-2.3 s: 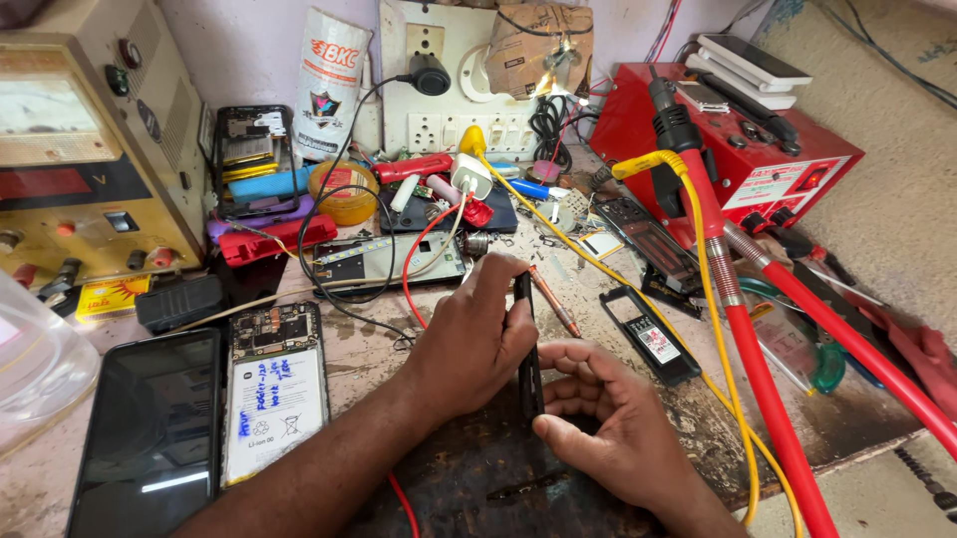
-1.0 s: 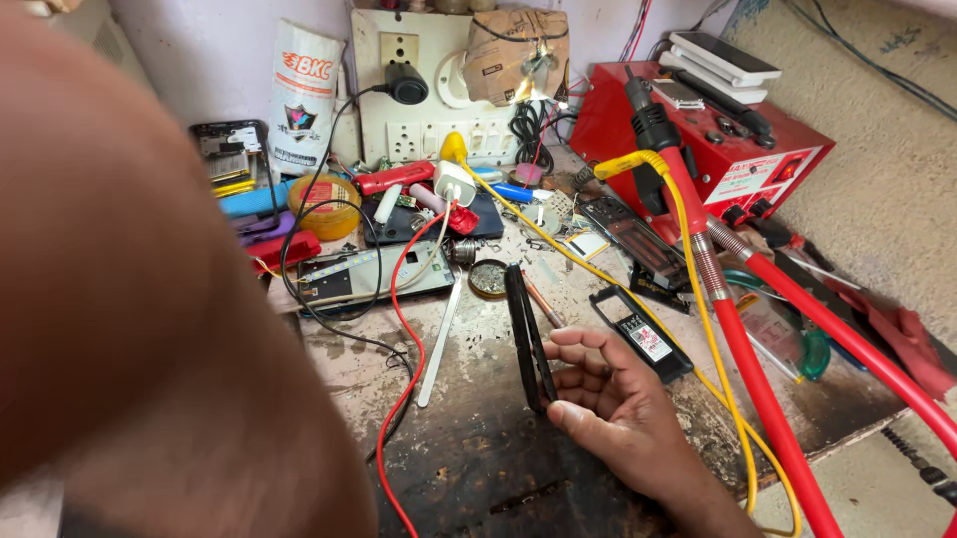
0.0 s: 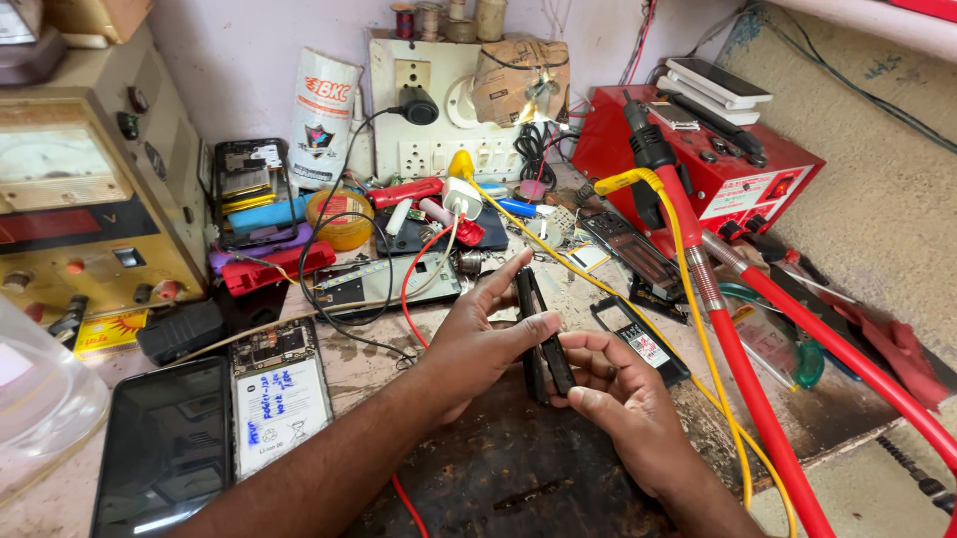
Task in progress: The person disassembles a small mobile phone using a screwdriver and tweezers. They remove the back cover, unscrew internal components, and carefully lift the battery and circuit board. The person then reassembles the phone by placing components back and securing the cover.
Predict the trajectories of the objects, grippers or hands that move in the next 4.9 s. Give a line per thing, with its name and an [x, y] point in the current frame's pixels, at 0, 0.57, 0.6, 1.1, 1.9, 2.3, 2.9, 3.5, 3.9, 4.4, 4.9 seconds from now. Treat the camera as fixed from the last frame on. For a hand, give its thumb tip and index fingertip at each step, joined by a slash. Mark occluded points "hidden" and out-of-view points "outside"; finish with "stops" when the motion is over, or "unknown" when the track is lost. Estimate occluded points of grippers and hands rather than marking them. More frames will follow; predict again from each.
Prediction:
small black keypad phone body: [531, 338] [504, 334] [502, 331] [529, 363] [547, 374] [542, 381] [516, 332] [456, 309] [460, 317] [508, 362] [526, 388]
black phone front cover with keypad: [549, 335] [561, 321] [562, 320] [644, 336] [586, 319] stops
silver metal tweezers: [453, 342] [453, 342] [453, 342] [453, 342] [453, 342] [453, 342] hidden hidden hidden [616, 238] [641, 337]
left hand: [552, 321]/[530, 257] [505, 287]/[506, 274] [498, 283]/[506, 277] [508, 289]/[545, 315] [502, 304]/[565, 312] [502, 305]/[579, 342] [515, 304]/[515, 278] [436, 277]/[455, 248] [413, 267]/[462, 253] [489, 320]/[486, 286] [504, 424]/[510, 342]
right hand: [573, 394]/[562, 345] [611, 355]/[586, 326] [617, 352]/[590, 325] [701, 342]/[677, 326] [555, 357]/[601, 278] [553, 256]/[580, 214] [581, 325]/[584, 308] [493, 313]/[488, 301] [501, 296]/[482, 286] [599, 292]/[609, 267] [621, 357]/[621, 335]

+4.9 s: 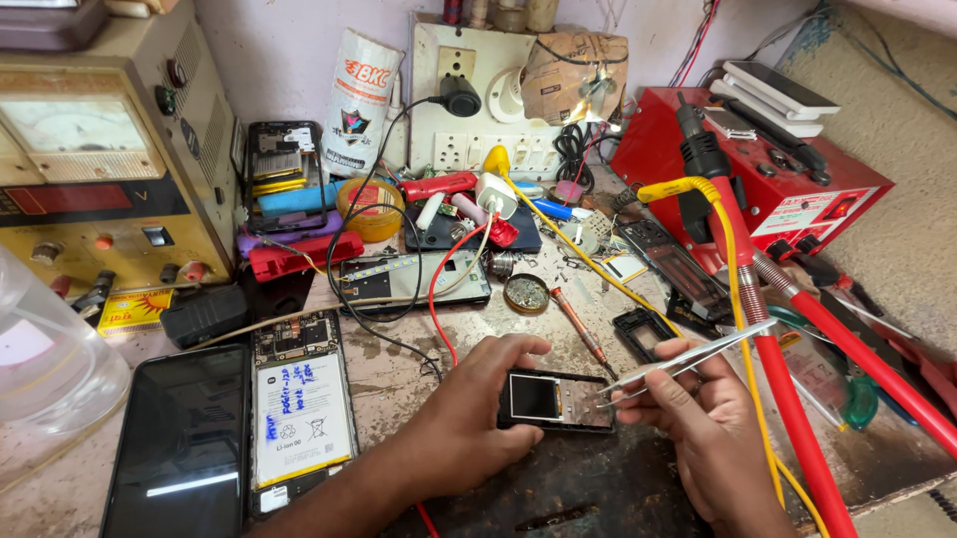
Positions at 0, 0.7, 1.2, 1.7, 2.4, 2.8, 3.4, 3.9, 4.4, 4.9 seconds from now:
silver metal tweezers: [688, 359] [685, 377] [699, 439] [700, 435] [668, 401] [674, 409] [687, 388] [682, 380] stops
left hand: [532, 436]/[543, 350] [546, 435]/[535, 331] [545, 438]/[529, 326] [538, 448]/[525, 319] [532, 441]/[513, 315] [534, 443]/[514, 313] [539, 436]/[524, 317] [539, 430]/[516, 320] [540, 429]/[515, 325] [540, 426]/[514, 328]
right hand: [659, 374]/[659, 350] [642, 406]/[648, 381] [637, 446]/[649, 429] [637, 444]/[644, 421] [620, 422]/[630, 404] [613, 428]/[628, 410] [631, 413]/[651, 387] [625, 411]/[643, 387] stops

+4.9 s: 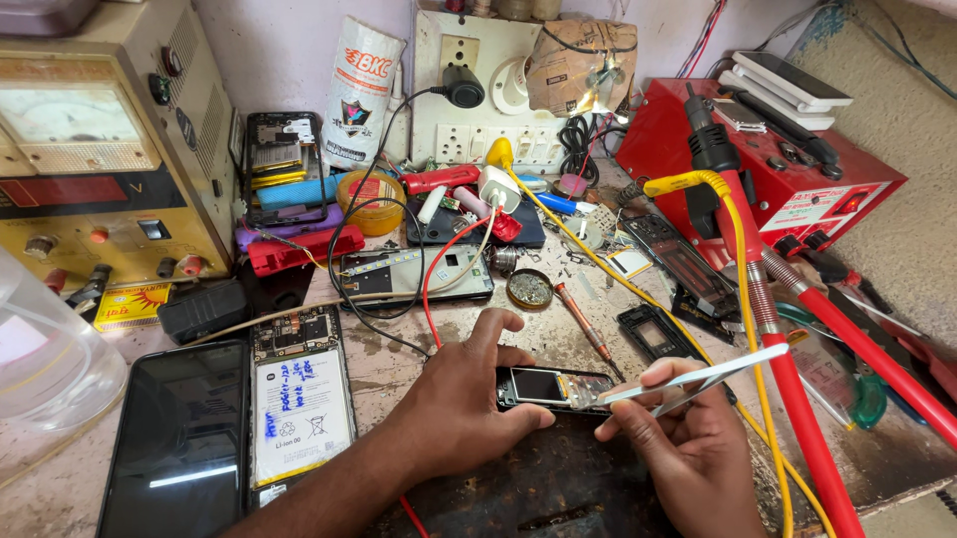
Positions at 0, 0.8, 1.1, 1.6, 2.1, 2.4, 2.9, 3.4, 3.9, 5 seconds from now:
small black keypad phone body: [559, 390] [562, 390] [563, 392] [568, 392] [595, 387] [596, 386] [553, 327] [502, 396] [510, 415] [510, 417]
silver metal tweezers: [689, 378] [692, 375] [694, 382] [707, 386] [711, 392] [717, 398] [657, 357] [621, 345] hidden hidden
copper-colored precision screwdriver: [586, 326] [586, 326] [586, 326] [586, 326] [586, 326] [586, 326] [586, 326] [586, 326] [569, 312] [566, 312]
left hand: [543, 424]/[517, 323] [544, 424]/[517, 328] [549, 423]/[520, 326] [550, 430]/[529, 326] [576, 442]/[551, 316] [574, 441]/[549, 317] [527, 349]/[487, 286] [478, 307]/[528, 348] [496, 333]/[548, 358] [501, 339]/[549, 367]
right hand: [623, 410]/[646, 380] [627, 409]/[647, 379] [624, 412]/[647, 381] [637, 409]/[660, 380] [650, 416]/[675, 390] [642, 414]/[670, 390] [677, 403]/[686, 381] [636, 393]/[644, 380] [585, 327]/[590, 317] [570, 344]/[640, 290]

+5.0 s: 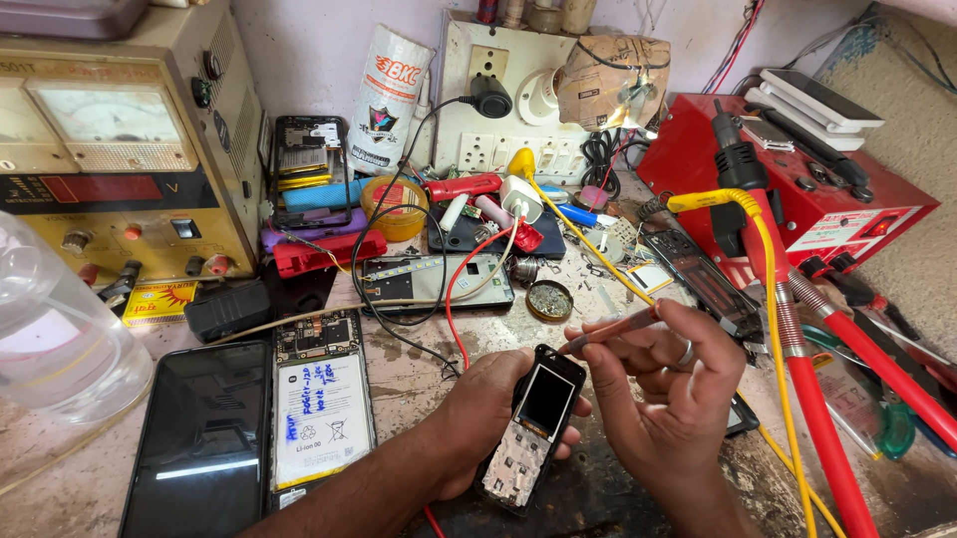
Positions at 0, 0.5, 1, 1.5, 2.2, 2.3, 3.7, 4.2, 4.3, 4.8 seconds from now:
copper-colored precision screwdriver: [610, 330] [603, 339] [614, 342] [612, 335] [623, 336] [623, 329] [643, 344] [628, 354] [627, 353] [619, 351]
right hand: [596, 358]/[670, 307] [575, 375]/[645, 317] [594, 365]/[680, 329] [584, 379]/[652, 322] [587, 364]/[670, 310] [594, 363]/[672, 303] [597, 370]/[699, 324] [581, 379]/[682, 340] [582, 379]/[678, 343] [582, 389]/[659, 338]

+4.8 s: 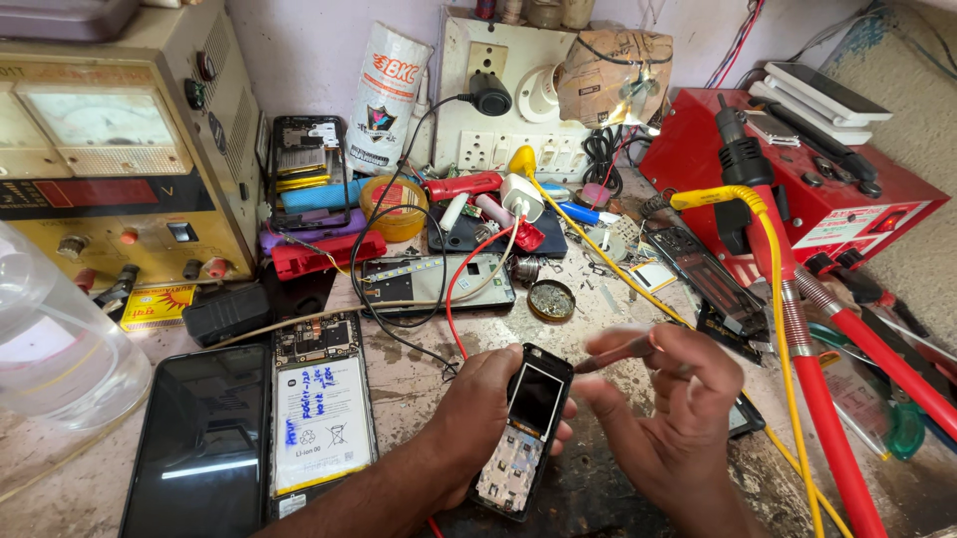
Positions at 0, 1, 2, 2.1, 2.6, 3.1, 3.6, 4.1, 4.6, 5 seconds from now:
small black keypad phone body: [522, 430] [529, 433] [528, 433] [530, 433] [529, 434] [533, 437] [533, 440] [534, 440] [536, 436] [525, 349]
copper-colored precision screwdriver: [616, 354] [639, 349] [641, 342] [641, 339] [645, 335] [654, 331] [640, 341] [640, 336] [644, 316] [667, 308]
left hand: [510, 346]/[556, 379] [517, 348]/[562, 382] [519, 350]/[566, 378] [519, 349]/[563, 380] [519, 350]/[563, 381] [530, 353]/[574, 388] [534, 358]/[576, 391] [540, 357]/[586, 386] [541, 357]/[579, 391] [564, 337]/[543, 333]
right hand: [581, 391]/[659, 339] [626, 367]/[695, 321] [602, 376]/[695, 314] [613, 372]/[697, 308] [615, 365]/[701, 300] [621, 360]/[720, 295] [611, 366]/[707, 318] [613, 362]/[707, 308] [628, 333]/[703, 273] [654, 320]/[735, 269]

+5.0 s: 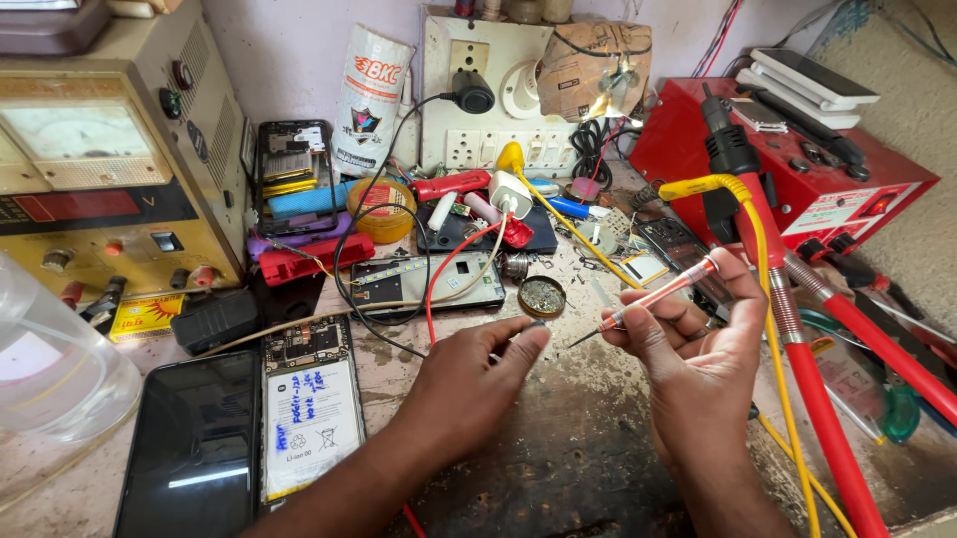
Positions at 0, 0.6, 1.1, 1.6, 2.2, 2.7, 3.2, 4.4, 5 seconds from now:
small black keypad phone body: [508, 347] [529, 369] [503, 354] [488, 393] [511, 422] [523, 425] [541, 372] [525, 359] [449, 365]
copper-colored precision screwdriver: [648, 300] [648, 299] [646, 301] [597, 323] [632, 309] [636, 313] [635, 307] [614, 313] [550, 361]
left hand: [545, 333]/[527, 330] [560, 389]/[520, 352] [535, 350]/[515, 331] [490, 317]/[525, 350] [543, 383]/[557, 386] [545, 380]/[547, 400] [547, 382]/[533, 384] [530, 373]/[513, 369] [445, 285]/[474, 316]
right hand: [634, 313]/[712, 258] [634, 311]/[710, 258] [633, 313]/[708, 258] [582, 344]/[641, 267] [609, 330]/[698, 267] [611, 334]/[706, 272] [611, 328]/[698, 264] [601, 323]/[673, 267] [517, 398]/[533, 367]

